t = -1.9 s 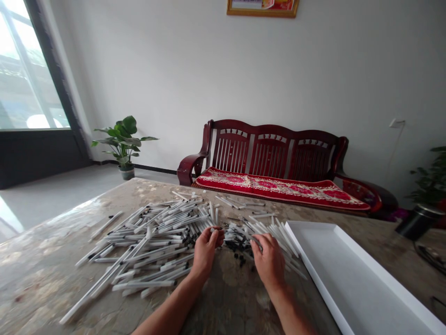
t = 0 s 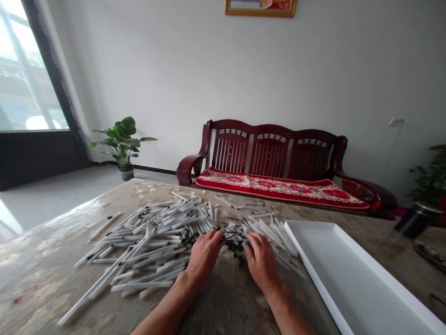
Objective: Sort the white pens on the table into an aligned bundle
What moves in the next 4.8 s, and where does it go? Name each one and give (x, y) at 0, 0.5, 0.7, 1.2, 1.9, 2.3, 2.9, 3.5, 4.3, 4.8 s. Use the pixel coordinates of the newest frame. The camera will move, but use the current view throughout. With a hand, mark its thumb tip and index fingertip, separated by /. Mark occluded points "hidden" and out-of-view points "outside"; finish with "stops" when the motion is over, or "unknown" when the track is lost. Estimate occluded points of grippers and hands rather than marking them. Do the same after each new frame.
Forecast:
left hand: (223, 243)/(225, 241) (230, 248)/(233, 247) (223, 244)/(228, 240) (200, 242)/(202, 237) (201, 240)/(205, 240) (213, 231)/(212, 234) (220, 231)/(218, 235) (227, 234)/(227, 233) (218, 228)/(218, 236) (232, 248)/(235, 250)
right hand: (249, 244)/(243, 235) (244, 244)/(239, 239) (249, 241)/(244, 240) (255, 242)/(248, 236) (240, 255)/(235, 256) (243, 248)/(238, 240) (254, 235)/(248, 236) (245, 242)/(241, 240) (246, 242)/(242, 237) (253, 236)/(249, 242)

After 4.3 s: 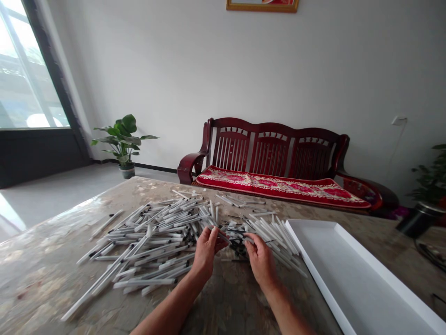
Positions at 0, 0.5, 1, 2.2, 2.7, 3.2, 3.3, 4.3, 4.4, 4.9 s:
white pen: (233, 237) (241, 241) (241, 242) (239, 242) (238, 241) (238, 241) (239, 241) (238, 242) (239, 242) (268, 237)
left hand: (220, 226)/(219, 234) (233, 246)/(236, 248) (231, 247)/(237, 240) (231, 246)/(230, 247) (230, 246)/(230, 246) (229, 246)/(230, 248) (229, 246)/(230, 249) (230, 246)/(229, 249) (230, 246)/(230, 249) (219, 234)/(220, 233)
right hand: (247, 240)/(243, 236) (254, 234)/(250, 241) (248, 237)/(247, 244) (248, 237)/(246, 242) (246, 239)/(244, 241) (248, 239)/(245, 238) (248, 239)/(245, 237) (246, 238)/(244, 239) (246, 237)/(245, 240) (269, 230)/(267, 235)

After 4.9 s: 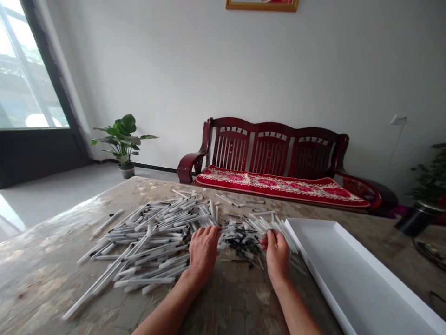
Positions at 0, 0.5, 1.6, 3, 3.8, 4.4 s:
white pen: (268, 236) (265, 235) (289, 234) hidden hidden hidden
left hand: (219, 234)/(220, 233) (220, 234)/(223, 231) (212, 240)/(213, 237) (205, 237)/(208, 240) (199, 239)/(204, 240) (214, 231)/(219, 230)
right hand: (269, 229)/(267, 234) (261, 233)/(258, 231) (289, 233)/(286, 229) (268, 236)/(262, 233) (262, 238)/(254, 237) (240, 251)/(236, 251)

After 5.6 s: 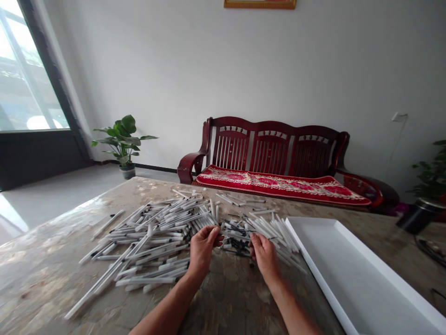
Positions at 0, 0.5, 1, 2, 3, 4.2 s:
left hand: (221, 227)/(218, 231) (220, 227)/(217, 228) (225, 231)/(222, 226) (216, 226)/(215, 227) (236, 239)/(235, 240) (228, 232)/(224, 237)
right hand: (251, 233)/(250, 248) (250, 235)/(249, 236) (254, 231)/(252, 232) (245, 241)/(239, 243) (239, 242)/(238, 249) (246, 236)/(244, 237)

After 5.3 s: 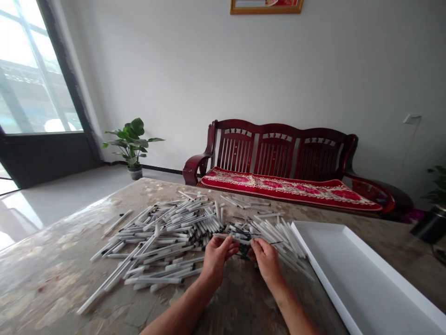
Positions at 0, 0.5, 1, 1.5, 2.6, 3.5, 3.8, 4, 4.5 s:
white pen: (232, 239) (229, 238) (228, 238) (212, 229) hidden hidden hidden hidden hidden
left hand: (234, 235)/(228, 239) (230, 233)/(225, 239) (229, 234)/(224, 239) (214, 226)/(211, 229) (200, 259)/(203, 254) (232, 246)/(234, 248) stops
right hand: (251, 239)/(247, 246) (250, 239)/(247, 245) (251, 241)/(247, 241) (261, 238)/(258, 237) (275, 236)/(272, 233) (246, 244)/(243, 241) (246, 243)/(244, 246) (247, 241)/(244, 243) (246, 242)/(245, 249)

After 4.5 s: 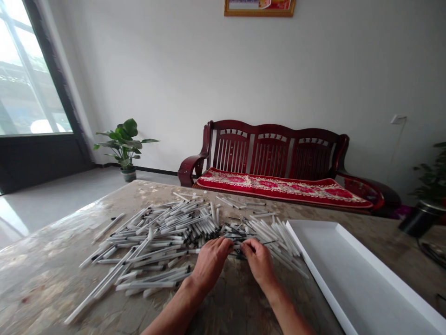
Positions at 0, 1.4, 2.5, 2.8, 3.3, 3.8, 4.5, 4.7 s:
thin black pen refill: (256, 244) (251, 241) (271, 236) (258, 242) (258, 243) (251, 238) hidden hidden
white pen: hidden hidden (206, 229) (224, 236) (215, 233) (231, 235) hidden hidden
left hand: (229, 248)/(232, 249) (228, 244)/(228, 251) (205, 223)/(206, 224) (218, 227)/(214, 228) (208, 224)/(205, 233) (223, 232)/(219, 235) (203, 239)/(206, 232) (205, 242)/(209, 233)
right hand: (242, 242)/(240, 249) (248, 240)/(245, 237) (266, 234)/(264, 232) (246, 240)/(237, 247) (245, 245)/(242, 242) (249, 241)/(244, 236) (272, 235)/(274, 231) (271, 235)/(270, 229)

